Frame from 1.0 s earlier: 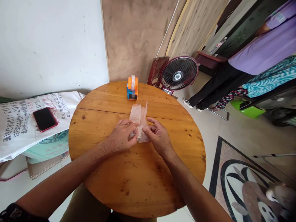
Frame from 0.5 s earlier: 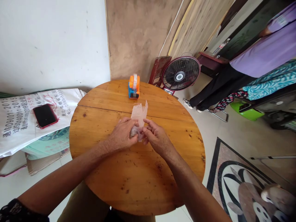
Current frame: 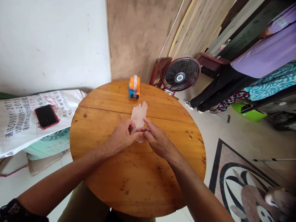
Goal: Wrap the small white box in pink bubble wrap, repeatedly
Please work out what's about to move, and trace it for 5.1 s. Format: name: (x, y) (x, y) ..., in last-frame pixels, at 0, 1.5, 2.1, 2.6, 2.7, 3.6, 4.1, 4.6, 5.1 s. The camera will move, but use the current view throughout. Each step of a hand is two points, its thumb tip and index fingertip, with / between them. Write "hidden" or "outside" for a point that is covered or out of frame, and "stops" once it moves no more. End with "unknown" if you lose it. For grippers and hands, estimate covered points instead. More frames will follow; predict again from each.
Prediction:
pink bubble wrap sheet: (139, 120) (140, 121) (140, 123) (139, 122) (139, 122) (139, 122) (139, 124) (137, 124) (135, 128)
left hand: (140, 132)/(133, 132) (134, 134)/(135, 133) (135, 135)/(136, 133) (135, 134)/(142, 130) (135, 134)/(141, 132) (135, 133)/(138, 129) (134, 133)/(133, 128) (134, 132)/(132, 118) (136, 131)/(136, 123)
right hand: (146, 133)/(140, 118) (142, 109)/(141, 110) (140, 110)/(140, 111) (139, 111)/(140, 105) (138, 111)/(141, 102) (140, 107)/(140, 103) (141, 108)/(139, 104) (141, 111)/(137, 108) (139, 119)/(136, 116)

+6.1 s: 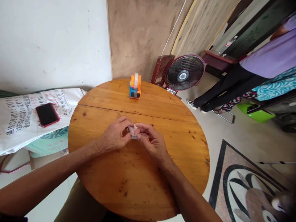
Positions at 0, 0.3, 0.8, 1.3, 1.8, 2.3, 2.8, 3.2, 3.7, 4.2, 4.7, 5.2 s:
pink bubble wrap sheet: (134, 132) (132, 133) (135, 136) (136, 134) (139, 134) (137, 135) (137, 140) (138, 141) (136, 139) (135, 136) (133, 135) (131, 135)
small white box with red logo: hidden hidden hidden hidden (139, 139) (136, 142) (137, 144) (137, 144) (137, 140) (135, 136) (134, 135) (132, 135)
left hand: (130, 132)/(134, 129) (130, 136)/(134, 130) (129, 137)/(134, 131) (130, 136)/(134, 131) (139, 130)/(138, 129) (141, 137)/(144, 127) (140, 143)/(144, 136) (140, 143)/(143, 138) (139, 133)/(140, 133) (139, 129)/(139, 131) (134, 132)/(138, 128) (132, 129)/(136, 127)
right hand: (138, 134)/(134, 126) (138, 136)/(133, 129) (137, 141)/(131, 134) (140, 136)/(136, 129) (141, 137)/(145, 117) (140, 136)/(144, 117) (145, 128)/(146, 120) (146, 128)/(146, 129) (144, 131)/(143, 133) (141, 128)/(140, 129) (139, 128)/(136, 130) (137, 132)/(132, 134)

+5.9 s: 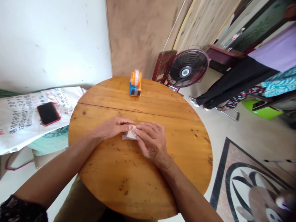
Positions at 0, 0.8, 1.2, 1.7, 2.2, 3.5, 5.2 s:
pink bubble wrap sheet: (130, 133) (133, 133) (133, 133) (133, 132) (133, 131) (133, 133) (138, 136)
small white box with red logo: (131, 133) (134, 132) (135, 132) (135, 131) (135, 130) (134, 133) (137, 141)
left hand: (134, 127)/(137, 125) (135, 127)/(139, 126) (134, 126)/(138, 126) (134, 124)/(136, 124) (133, 125)/(135, 121) (132, 126)/(135, 124) (136, 143)/(142, 119)
right hand: (139, 135)/(134, 132) (138, 134)/(137, 123) (139, 133)/(138, 123) (142, 130)/(140, 123) (137, 136)/(137, 122) (137, 136)/(136, 128) (154, 119)/(151, 121)

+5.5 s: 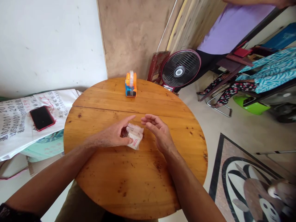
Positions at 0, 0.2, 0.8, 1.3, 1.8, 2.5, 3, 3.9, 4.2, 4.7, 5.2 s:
pink bubble wrap sheet: (134, 136) (134, 135) (138, 134) (137, 138) (133, 133) (134, 129) (135, 127) (133, 132) (134, 129) (134, 127) (129, 123)
small white box with red logo: (134, 140) (133, 139) (137, 138) hidden hidden (131, 137) (130, 135) (131, 137) (131, 136) (131, 133) (131, 133)
right hand: (147, 121)/(146, 117) (140, 131)/(140, 120) (145, 121)/(143, 124) (152, 114)/(150, 120) (156, 118)/(156, 123) (145, 121)/(144, 125) (145, 119)/(146, 123) (141, 126)/(142, 129) (145, 119)/(146, 123) (151, 116)/(151, 122) (154, 117)/(156, 119)

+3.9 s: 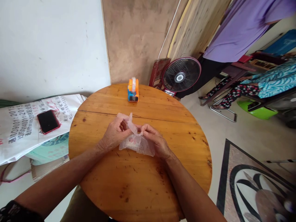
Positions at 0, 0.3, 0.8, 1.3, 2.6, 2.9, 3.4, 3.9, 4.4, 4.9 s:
pink bubble wrap sheet: (136, 137) (136, 134) (136, 132) (132, 127) (133, 129) (143, 128) (144, 128) (135, 140) (136, 142) (131, 142)
left hand: (134, 129)/(130, 123) (129, 125)/(130, 123) (123, 118)/(123, 118) (114, 112)/(111, 113) (109, 110)/(107, 105) (138, 144)/(146, 142) (138, 135)/(135, 135) (138, 174)/(137, 179) (136, 127)/(141, 125) (129, 122)/(131, 115)
right hand: (143, 131)/(144, 133) (147, 124)/(148, 128) (152, 121)/(153, 127) (155, 122)/(157, 124) (142, 122)/(138, 122) (156, 121)/(149, 126) (155, 127)/(151, 126) (154, 130)/(151, 126) (153, 130)/(150, 129) (154, 129)/(153, 128)

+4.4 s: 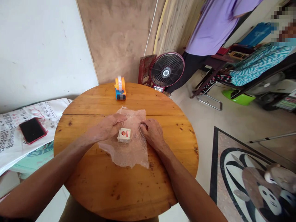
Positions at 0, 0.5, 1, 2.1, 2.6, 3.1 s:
pink bubble wrap sheet: (127, 139) (122, 139) (124, 141) (122, 143) (126, 141) (124, 141)
small white box with red logo: (124, 135) (124, 135) (124, 135) (125, 135) (156, 130) (166, 133)
left hand: (123, 124)/(129, 122) (117, 120)/(119, 114) (115, 126)/(123, 123) (115, 139)/(128, 120) (124, 146)/(130, 125) (128, 148)/(132, 120)
right hand: (142, 125)/(140, 125) (144, 124)/(143, 124) (143, 124)/(143, 122) (124, 141)/(124, 126) (153, 133)/(153, 126) (143, 145)/(138, 144)

